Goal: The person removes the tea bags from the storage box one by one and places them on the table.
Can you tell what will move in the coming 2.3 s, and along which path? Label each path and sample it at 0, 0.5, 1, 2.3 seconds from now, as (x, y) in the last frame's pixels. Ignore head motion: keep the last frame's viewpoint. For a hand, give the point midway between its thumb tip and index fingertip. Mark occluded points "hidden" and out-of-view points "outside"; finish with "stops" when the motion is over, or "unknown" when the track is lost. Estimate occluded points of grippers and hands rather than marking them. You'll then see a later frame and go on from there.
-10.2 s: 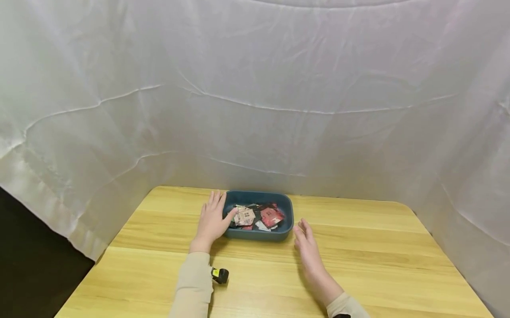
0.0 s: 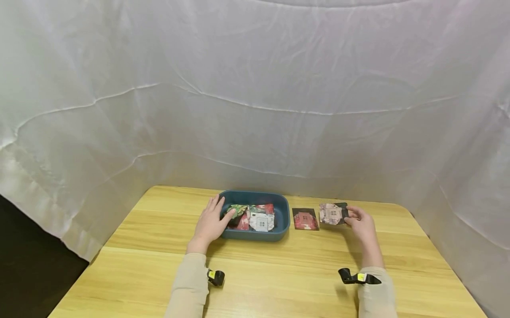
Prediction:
right hand: (348, 213) (350, 220) (351, 217) (279, 207)

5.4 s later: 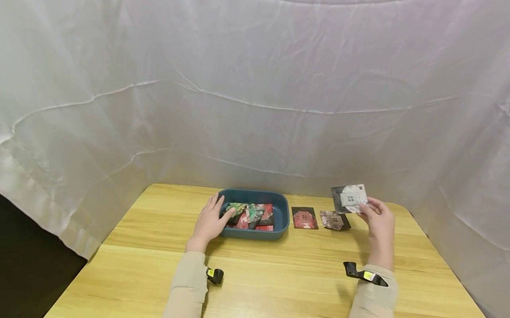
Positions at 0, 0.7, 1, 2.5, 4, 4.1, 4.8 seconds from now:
white and black tea bag: (350, 199) (373, 223) (370, 226) stops
right hand: (363, 200) (385, 225) (383, 226) (377, 214) (269, 203) (264, 206) (257, 212)

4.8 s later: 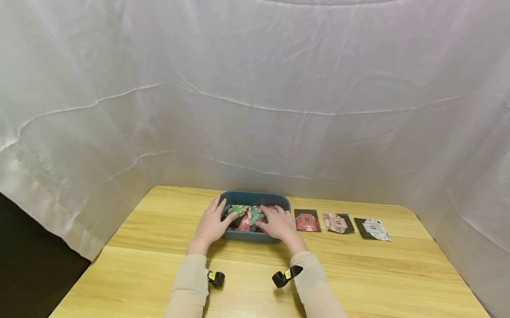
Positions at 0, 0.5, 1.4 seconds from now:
mint green and black tea bag: (256, 216) (256, 216) (268, 211)
right hand: (259, 214) (260, 217) (283, 202)

